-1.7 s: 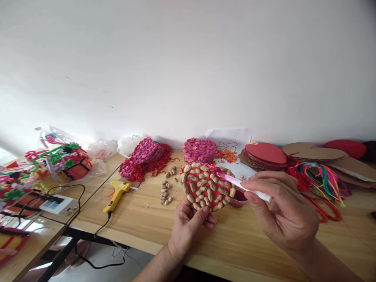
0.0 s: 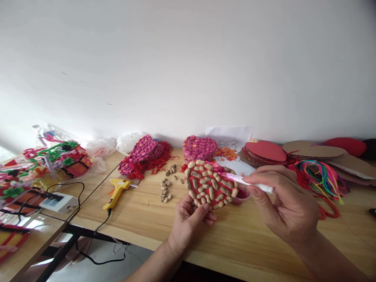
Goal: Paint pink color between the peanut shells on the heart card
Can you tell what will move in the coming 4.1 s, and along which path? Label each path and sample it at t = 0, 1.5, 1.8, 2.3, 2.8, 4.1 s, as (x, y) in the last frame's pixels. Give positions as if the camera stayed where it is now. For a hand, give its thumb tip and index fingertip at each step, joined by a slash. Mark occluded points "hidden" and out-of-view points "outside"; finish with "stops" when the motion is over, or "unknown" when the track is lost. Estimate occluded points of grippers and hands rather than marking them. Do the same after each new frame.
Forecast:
peanut-covered red heart card: (210, 185) (210, 184) (209, 184) (207, 183) (208, 169) (210, 169)
white paint brush pen: (247, 182) (250, 181) (248, 183) (248, 183) (255, 179) (265, 176)
left hand: (208, 203)/(206, 201) (207, 202)/(205, 199) (206, 202)/(204, 199) (204, 201)/(203, 199) (201, 185)/(187, 165) (200, 179)/(191, 160)
right hand: (250, 184)/(248, 181) (251, 183)/(249, 179) (249, 183)/(248, 181) (250, 183)/(248, 181) (257, 180)/(255, 178) (267, 179)/(267, 173)

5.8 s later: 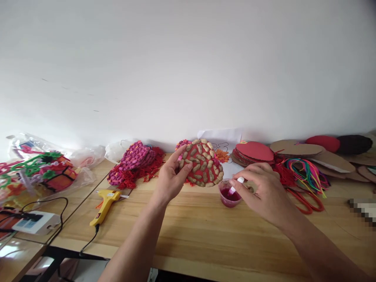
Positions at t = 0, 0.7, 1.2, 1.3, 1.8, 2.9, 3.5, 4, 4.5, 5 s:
peanut-covered red heart card: hidden (197, 163) (201, 168) (201, 169) (204, 171) (205, 172) (201, 168) stops
white paint brush pen: (236, 186) (234, 185) (253, 171) (252, 172) (250, 172) (242, 180) (241, 183) (243, 182) (246, 179) (247, 177)
right hand: (234, 180)/(234, 183) (231, 180)/(233, 183) (261, 169)/(255, 168) (259, 169)/(254, 168) (254, 171)/(249, 170) (243, 181)/(240, 181) (240, 185)/(238, 184) (244, 183)/(241, 181) (248, 180)/(244, 178) (251, 179)/(247, 177)

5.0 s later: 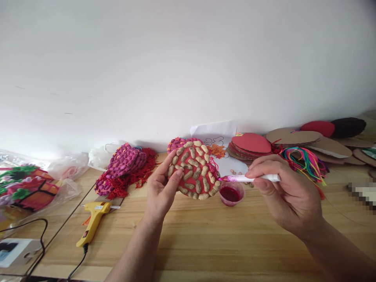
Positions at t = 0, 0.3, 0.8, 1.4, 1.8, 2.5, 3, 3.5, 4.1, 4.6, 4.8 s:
white paint brush pen: (250, 179) (252, 178) (250, 178) (231, 177) (224, 179) (241, 168) (249, 160) stops
left hand: (183, 170)/(173, 151) (183, 170)/(174, 152) (182, 172)/(172, 151) (181, 174)/(170, 151) (181, 175)/(170, 151) (181, 171)/(172, 150) (176, 167)/(167, 148) stops
right hand: (255, 180)/(250, 179) (256, 181)/(252, 177) (253, 181)/(248, 177) (231, 178)/(229, 179) (221, 180)/(222, 182) (244, 168)/(241, 168) (258, 156)/(250, 158) (262, 151)/(253, 155) (263, 151)/(252, 155) stops

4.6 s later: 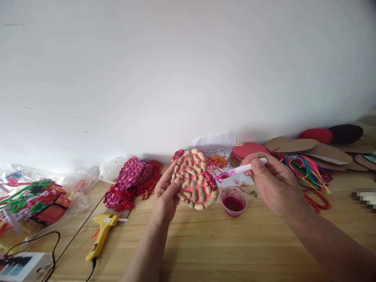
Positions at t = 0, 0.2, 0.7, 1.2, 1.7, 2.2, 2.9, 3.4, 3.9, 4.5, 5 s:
white paint brush pen: (243, 169) (242, 169) (238, 173) (237, 174) (237, 171) (238, 174) (240, 174) (244, 174) (245, 172) (245, 171) (247, 169)
left hand: (180, 178)/(173, 160) (180, 177)/(174, 160) (181, 177)/(178, 161) (183, 179)/(181, 163) stops
right hand: (254, 161)/(246, 165) (254, 158)/(247, 164) (249, 161)/(244, 169) (249, 161)/(244, 168) (250, 160)/(245, 166) (251, 161)/(245, 167) (253, 163)/(247, 167) (253, 171)/(246, 170) (255, 166)/(248, 168) (255, 167)/(249, 167) (259, 163)/(252, 164)

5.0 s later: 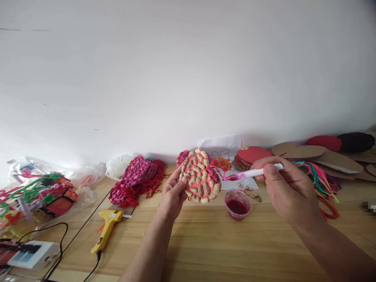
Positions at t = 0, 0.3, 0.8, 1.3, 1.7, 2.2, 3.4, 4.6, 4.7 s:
white paint brush pen: (254, 172) (248, 179) (244, 177) (239, 189) (235, 193) (232, 193) (230, 197) (233, 189) (232, 193)
left hand: (188, 177)/(186, 163) (188, 174)/(187, 171) (188, 177)/(186, 172) (191, 180)/(188, 170) (191, 183)/(187, 171) (193, 187)/(189, 172) (192, 185)/(189, 171) stops
right hand: (266, 166)/(258, 167) (252, 171)/(250, 176) (250, 177)/(245, 175) (240, 192)/(236, 189) (237, 193)/(233, 194) (233, 195)/(229, 195) (229, 199)/(226, 198) (234, 191)/(228, 188) (233, 194)/(227, 194)

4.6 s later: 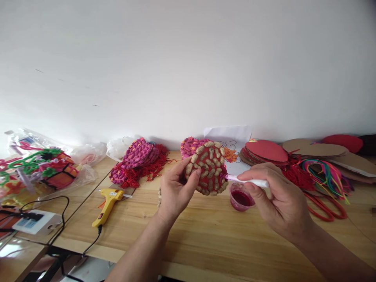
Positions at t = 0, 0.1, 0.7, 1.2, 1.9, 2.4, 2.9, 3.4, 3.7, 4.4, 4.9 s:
white paint brush pen: (247, 181) (245, 185) (245, 188) (250, 180) (261, 179) (243, 191) (264, 175) (260, 169) stops
left hand: (199, 172)/(195, 157) (199, 171)/(194, 157) (199, 171)/(195, 157) (196, 165)/(191, 154) (193, 163)/(189, 155) (194, 164)/(190, 155) (196, 164)/(192, 157) (198, 165)/(195, 160) stops
right hand: (248, 183)/(242, 180) (246, 186)/(240, 185) (245, 188)/(239, 189) (252, 184)/(246, 181) (260, 177)/(257, 178) (243, 191)/(241, 197) (265, 167)/(261, 172) (268, 164)/(260, 165) (265, 164)/(258, 167) (267, 165)/(261, 162) (267, 166)/(259, 165)

